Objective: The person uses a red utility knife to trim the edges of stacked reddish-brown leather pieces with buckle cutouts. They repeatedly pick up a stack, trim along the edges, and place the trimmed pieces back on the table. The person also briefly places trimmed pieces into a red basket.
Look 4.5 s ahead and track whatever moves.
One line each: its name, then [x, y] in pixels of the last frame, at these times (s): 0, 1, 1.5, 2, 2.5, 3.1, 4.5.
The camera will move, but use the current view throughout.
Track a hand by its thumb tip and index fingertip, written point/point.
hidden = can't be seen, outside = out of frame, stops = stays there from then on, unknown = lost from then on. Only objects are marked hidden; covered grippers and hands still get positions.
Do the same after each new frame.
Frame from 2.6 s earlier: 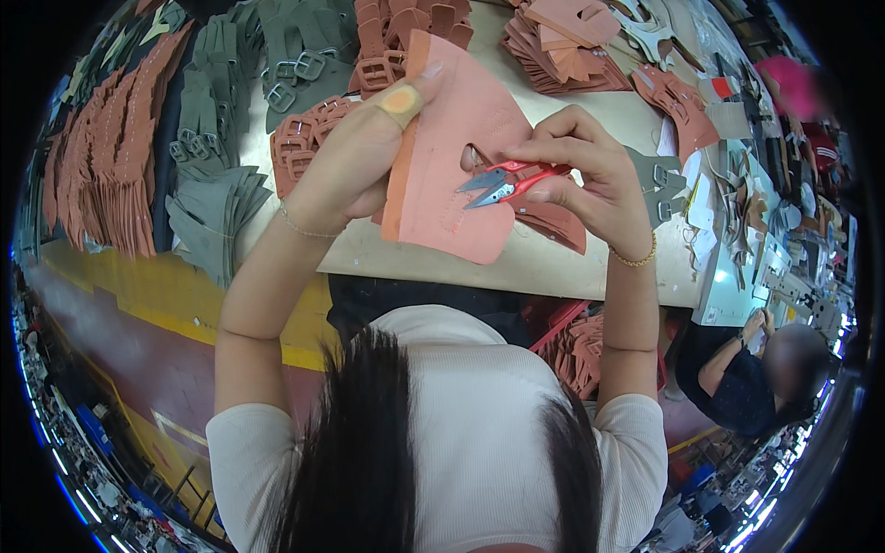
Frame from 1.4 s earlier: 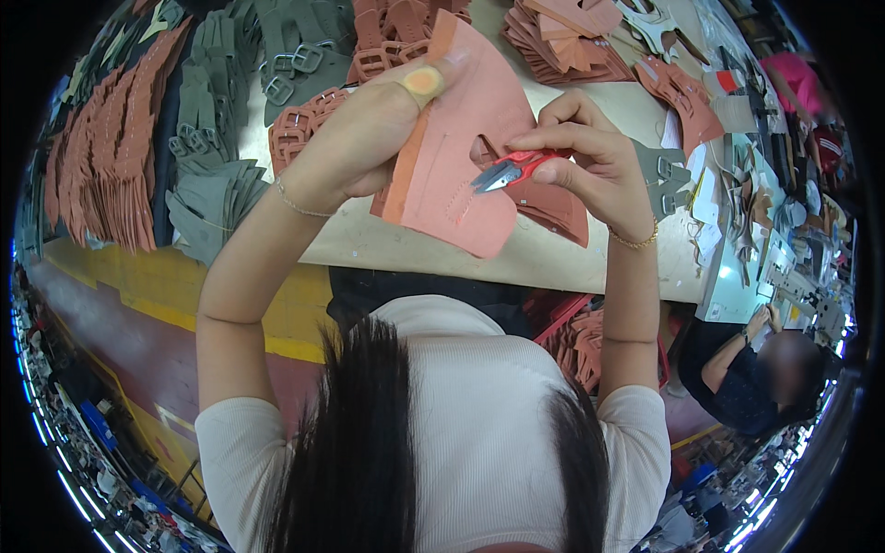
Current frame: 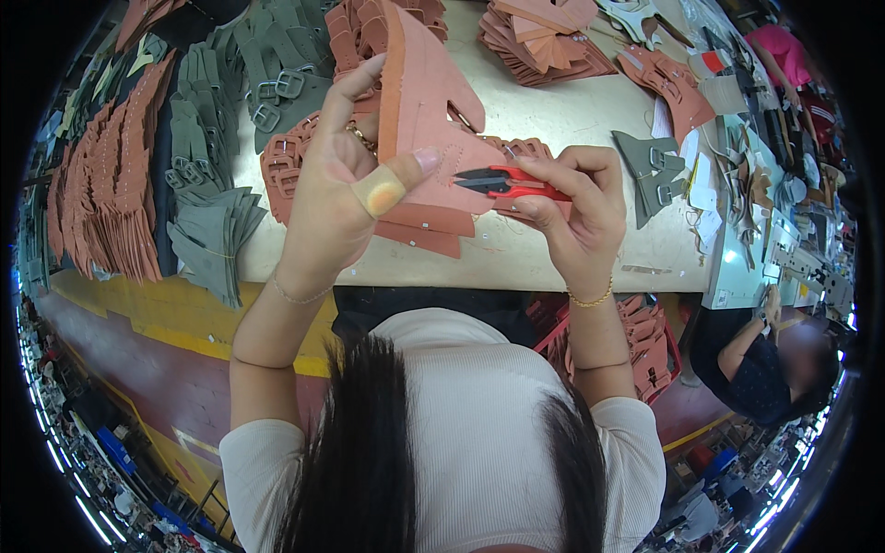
red thread snips: [506, 182] [520, 177] [508, 176] [541, 147] [573, 160] [543, 178] [571, 192]
reddish-brown two-buckle leather upper: [426, 131] [429, 134] [434, 135] [417, 101] [421, 187] [426, 186] hidden
reddish-brown two-buckle leather upper: hidden hidden hidden [521, 188] [521, 188] [521, 190] [462, 175]
left hand: [436, 154]/[393, 63] [446, 158]/[398, 60] [450, 162]/[403, 67] [400, 144]/[396, 83] [414, 221]/[420, 187] [423, 206]/[426, 175] [465, 163]/[479, 141]
right hand: [509, 203]/[525, 159] [528, 194]/[528, 148] [518, 192]/[517, 152] [551, 161]/[550, 135] [550, 171]/[575, 160] [529, 182]/[555, 173] [541, 196]/[564, 190]

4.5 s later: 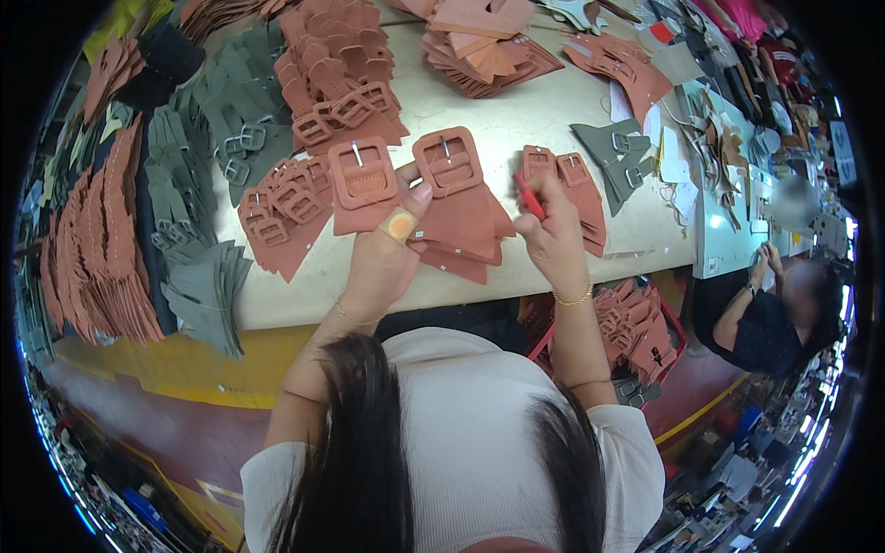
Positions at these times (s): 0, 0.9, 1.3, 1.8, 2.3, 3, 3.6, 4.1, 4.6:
red thread snips: [530, 198] [487, 197] [485, 198] [505, 224] [534, 187] [441, 217] [443, 215] [560, 213] [518, 188]
reddish-brown two-buckle leather upper: [418, 205] [401, 232] [402, 233] [394, 223] [398, 232] [396, 251] [403, 245] [402, 228] [423, 211]
left hand: [421, 191]/[434, 165] [437, 234]/[432, 196] [441, 235]/[436, 197] [417, 215]/[421, 165] [404, 213]/[409, 183] [406, 238]/[420, 206] [417, 230]/[423, 200] [403, 211]/[403, 187] [360, 196]/[404, 226]
right hand: [499, 208]/[524, 197] [492, 220]/[490, 173] [487, 219]/[485, 177] [449, 233]/[472, 204] [505, 203]/[515, 180] [431, 240]/[455, 206] [425, 229]/[452, 201] [465, 222]/[458, 185] [492, 201]/[467, 182]

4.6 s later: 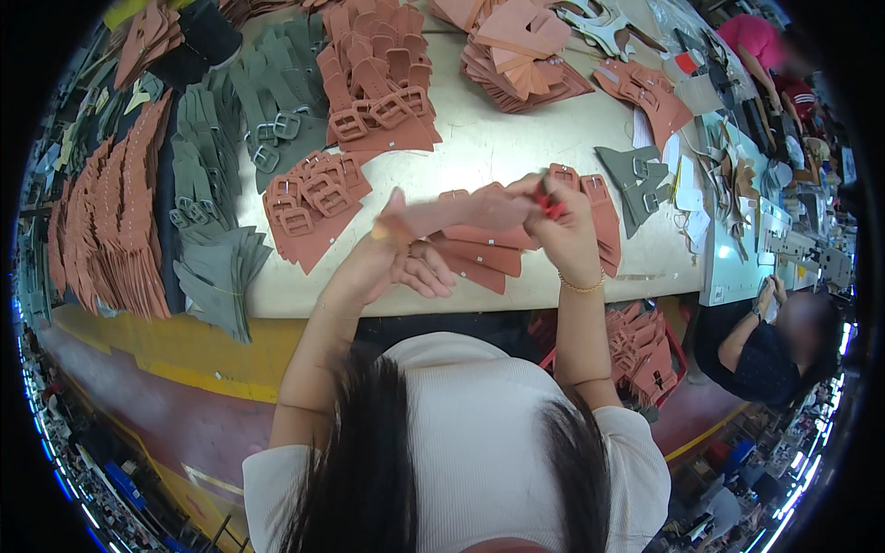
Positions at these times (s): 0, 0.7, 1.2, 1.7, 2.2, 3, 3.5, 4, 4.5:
red thread snips: [548, 202] [543, 167] [495, 200] [501, 198] [504, 180] [487, 229] [489, 230] [546, 176] [613, 219]
reddish-brown two-buckle leather upper: [459, 214] [419, 208] [421, 217] [426, 222] [426, 217] [417, 211] [424, 219] [437, 173] [483, 209]
left hand: [396, 193]/[433, 228] [411, 181]/[427, 171] [411, 178]/[428, 181] [412, 184]/[426, 186] [398, 168]/[425, 178] [383, 153]/[427, 154] [431, 233]/[441, 182] [439, 170]/[447, 154] [505, 247]/[500, 193]
right hand: [521, 212]/[500, 191] [517, 187]/[531, 151] [501, 219]/[508, 188] [509, 210]/[519, 184] [512, 201]/[522, 179] [488, 251]/[482, 212] [489, 252]/[487, 219] [540, 189]/[545, 172] [600, 214]/[613, 212]

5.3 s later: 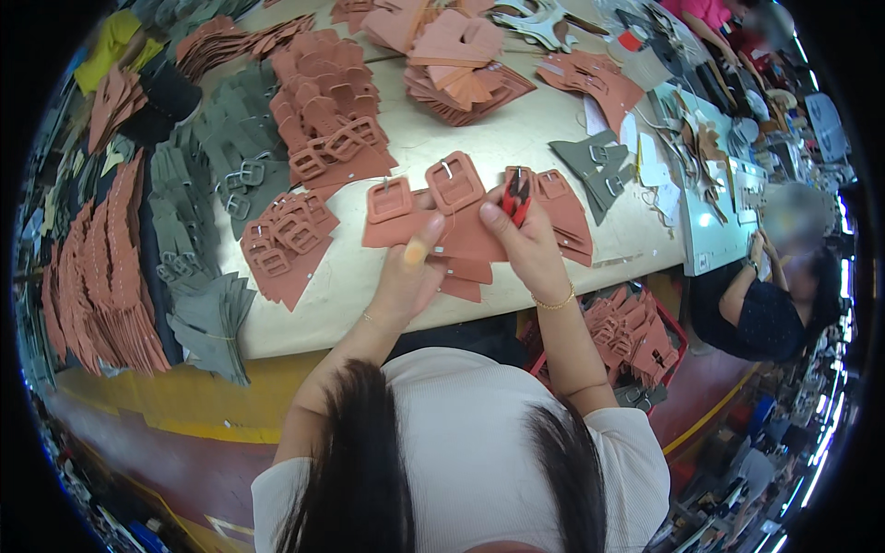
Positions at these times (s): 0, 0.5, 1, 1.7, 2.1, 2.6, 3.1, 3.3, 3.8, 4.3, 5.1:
red thread snips: [516, 199] [462, 205] [464, 210] [465, 237] [518, 185] [419, 191] [424, 197] [423, 194] [409, 200] [411, 197] [533, 176]
reddish-brown two-buckle leather upper: [430, 221] [380, 228] [382, 234] [376, 228] [373, 234] [343, 215] [356, 198] [353, 208] [360, 211] [365, 203] [372, 200]
left hand: [430, 219]/[448, 190] [420, 230]/[413, 191] [424, 238]/[420, 207] [400, 228]/[392, 186] [387, 228]/[385, 196] [353, 208]/[363, 191] [365, 205]/[374, 179] [369, 211]/[376, 182] [377, 218]/[383, 191] [383, 216]/[385, 186] [368, 217]/[364, 175]
right hand: [483, 206]/[491, 199] [465, 220]/[473, 190] [467, 226]/[474, 193] [425, 239]/[435, 222] [492, 200]/[495, 175] [420, 211]/[432, 176] [411, 214]/[431, 183] [410, 209]/[428, 179] [403, 216]/[416, 180] [406, 209]/[418, 181] [485, 176]/[472, 163]

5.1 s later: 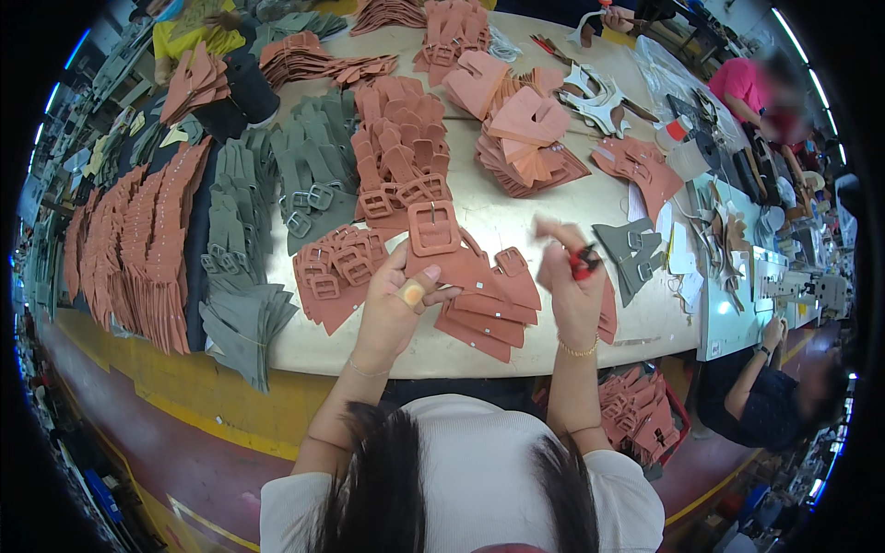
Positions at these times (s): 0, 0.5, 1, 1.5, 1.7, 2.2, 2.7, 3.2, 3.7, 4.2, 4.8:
red thread snips: [582, 260] [542, 260] [504, 282] [510, 278] [510, 279] [517, 274] [502, 291] [495, 302] [501, 295] [634, 267] [599, 281]
reddish-brown two-buckle leather upper: [449, 257] [472, 263] [441, 289] [445, 288] [447, 286] [450, 284] [451, 273] [459, 280] [464, 279] [504, 272] [510, 271]
left hand: [435, 269]/[436, 230] [433, 280]/[400, 214] [432, 262]/[447, 267] [439, 264]/[453, 275] [441, 263]/[453, 272] [444, 262]/[453, 273] [431, 237]/[450, 242] [456, 238]/[465, 256] [471, 232]/[478, 250] [522, 297]/[526, 254] [519, 307]/[522, 259]
right hand: [542, 254]/[534, 240] [499, 274]/[501, 255] [507, 299]/[505, 262] [506, 293]/[505, 264] [511, 292]/[509, 262] [513, 294]/[515, 263] [504, 310]/[500, 274] [494, 322]/[490, 288] [506, 303]/[506, 278] [633, 262]/[630, 261] [589, 282]/[604, 282]

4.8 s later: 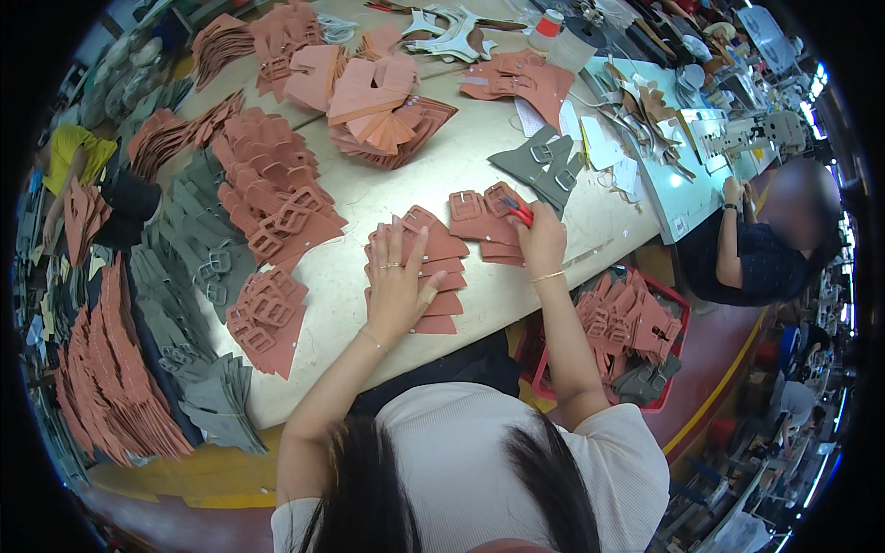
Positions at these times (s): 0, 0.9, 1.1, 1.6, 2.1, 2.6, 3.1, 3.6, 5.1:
red thread snips: [519, 212] [407, 245] [405, 244] [415, 247] [427, 233] [364, 271] [361, 278] [399, 292] [430, 230]
reddish-brown two-buckle leather upper: [489, 223] [326, 283] [326, 283] [341, 286] [330, 288] [338, 297] [344, 299] [347, 286] [342, 292]
left hand: [442, 276]/[421, 228] [367, 279]/[351, 234] [366, 280]/[352, 237] [379, 286]/[370, 248] [370, 282]/[368, 237] [370, 292]/[369, 262] [379, 295]/[377, 269] [383, 293]/[370, 255] [343, 272]/[358, 262]
right hand: [508, 217]/[524, 210] [413, 261]/[416, 233] [412, 261]/[414, 234] [418, 263]/[422, 233] [408, 255]/[416, 225] [369, 287]/[372, 259] [369, 291]/[370, 265] [358, 317]/[368, 285] [399, 264]/[401, 236]

